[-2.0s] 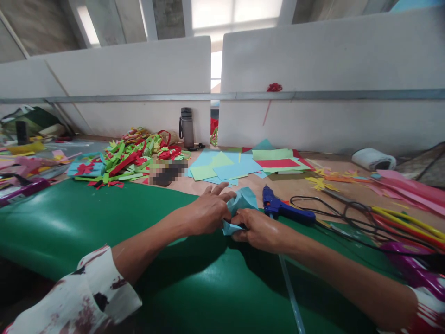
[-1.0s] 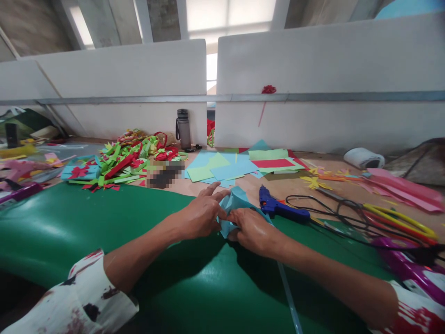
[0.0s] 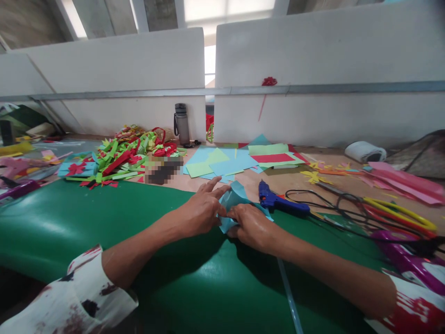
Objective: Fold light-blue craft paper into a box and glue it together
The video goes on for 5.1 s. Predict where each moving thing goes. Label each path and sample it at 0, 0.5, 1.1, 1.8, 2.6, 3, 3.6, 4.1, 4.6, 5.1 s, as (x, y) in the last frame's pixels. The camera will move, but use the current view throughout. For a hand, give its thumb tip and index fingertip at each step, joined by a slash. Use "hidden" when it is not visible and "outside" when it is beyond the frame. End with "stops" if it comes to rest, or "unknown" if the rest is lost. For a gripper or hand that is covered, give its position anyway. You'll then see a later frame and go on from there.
left hand: (218, 222)/(221, 224) (218, 223)/(222, 224) (217, 223)/(222, 224) (223, 220)/(224, 223) (223, 216)/(222, 215) (222, 217)/(221, 217) (222, 222)/(224, 220) (218, 219)/(221, 216) (220, 215)/(223, 216) (211, 203)/(215, 208)
right hand: (234, 232)/(233, 235) (231, 233)/(226, 232) (232, 232)/(236, 236) (235, 223)/(241, 230) (233, 217)/(251, 223) (230, 211)/(247, 221) (230, 211)/(237, 222) (233, 214)/(241, 226) (235, 216)/(242, 227) (242, 217)/(242, 225)

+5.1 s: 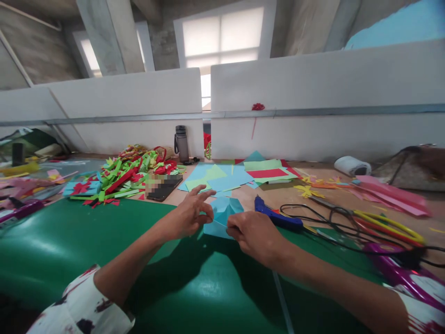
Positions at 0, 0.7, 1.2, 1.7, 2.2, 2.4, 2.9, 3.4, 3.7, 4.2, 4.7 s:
light-blue folded paper box: (222, 215) (218, 220) (218, 218) (217, 219) (218, 215) (218, 220) (224, 221) (229, 222) stops
left hand: (208, 219)/(211, 224) (216, 226)/(219, 217) (207, 240)/(214, 240) (202, 240)/(209, 243) (213, 239)/(224, 236) (208, 229)/(208, 232) (211, 233)/(210, 237) (221, 241)/(228, 244) (221, 244)/(227, 246) (218, 245)/(229, 246) (216, 244)/(226, 244)
right hand: (237, 232)/(237, 241) (226, 230)/(229, 234) (223, 233)/(225, 237) (226, 237)/(228, 241) (226, 238)/(224, 236) (244, 222)/(241, 222) (242, 243)/(227, 228) (243, 241)/(240, 246) (239, 240)/(233, 244) (242, 248)/(234, 247) (240, 250)/(237, 255)

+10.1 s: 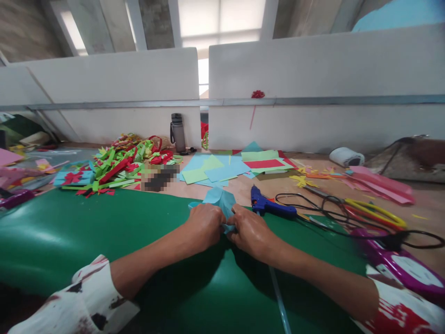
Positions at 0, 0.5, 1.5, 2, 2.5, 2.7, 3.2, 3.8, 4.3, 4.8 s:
light-blue folded paper box: (222, 206) (222, 205) (221, 209) (219, 208) (222, 203) (222, 203) (221, 200) (213, 195) (223, 210) (223, 215)
left hand: (218, 229)/(218, 232) (219, 230)/(218, 232) (206, 226)/(209, 229) (208, 224)/(208, 229) (207, 208)/(206, 211) (205, 208)/(203, 211) (203, 208)/(203, 211) (200, 190)/(213, 195) (218, 201)/(223, 201) (217, 199)/(216, 208)
right hand: (234, 233)/(232, 233) (232, 230)/(231, 234) (242, 226)/(239, 227) (238, 224)/(238, 228) (239, 214)/(242, 219) (240, 214)/(242, 220) (236, 211)/(237, 217) (238, 210)/(234, 212) (243, 227)/(239, 219) (237, 251)/(235, 213)

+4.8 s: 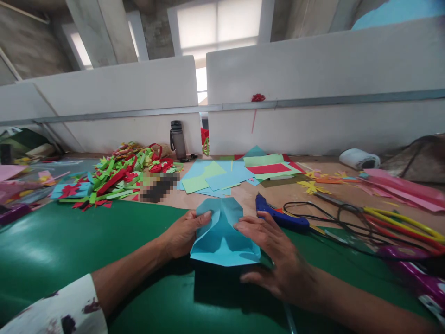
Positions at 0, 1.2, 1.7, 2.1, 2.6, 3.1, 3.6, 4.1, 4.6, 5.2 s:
light-blue folded paper box: (223, 233) (226, 237) (226, 235) (226, 235) (238, 230) (236, 232) (238, 230) (232, 231) stops
left hand: (216, 215)/(216, 224) (225, 227)/(224, 234) (220, 216)/(224, 231) (206, 205)/(233, 227) (196, 259)/(227, 204) (227, 264)/(224, 200) (224, 245)/(230, 217) (221, 232)/(235, 237) (215, 236)/(203, 247) (216, 235)/(211, 248)
right hand: (241, 278)/(237, 231) (241, 247)/(238, 243) (244, 240)/(239, 235) (248, 236)/(248, 243) (255, 229)/(253, 234) (257, 235)/(251, 240) (255, 233)/(252, 240) (255, 236)/(248, 241) (256, 239)/(247, 243) (252, 240)/(244, 244)

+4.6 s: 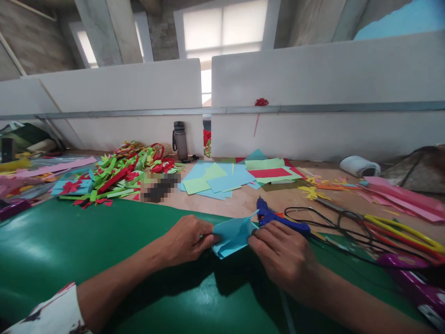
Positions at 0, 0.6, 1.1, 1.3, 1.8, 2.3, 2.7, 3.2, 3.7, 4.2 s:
light-blue folded paper box: (234, 236) (234, 234) (233, 236) (232, 234) (230, 225) (241, 232) (233, 232) (232, 232) (235, 242) (226, 245)
left hand: (217, 239)/(204, 249) (218, 237)/(213, 250) (227, 232)/(234, 247) (237, 268)/(240, 240) (221, 237)/(215, 240) (225, 236)/(224, 221) (219, 233)/(223, 223) (222, 240)/(222, 206) (231, 252)/(234, 233) (220, 236)/(221, 229)
right hand: (258, 243)/(249, 247) (254, 244)/(246, 247) (249, 239)/(243, 244) (246, 236)/(243, 242) (248, 235)/(256, 204) (251, 241)/(248, 209) (241, 267)/(243, 209) (244, 237)/(250, 250) (243, 238)/(255, 253) (240, 240)/(251, 253)

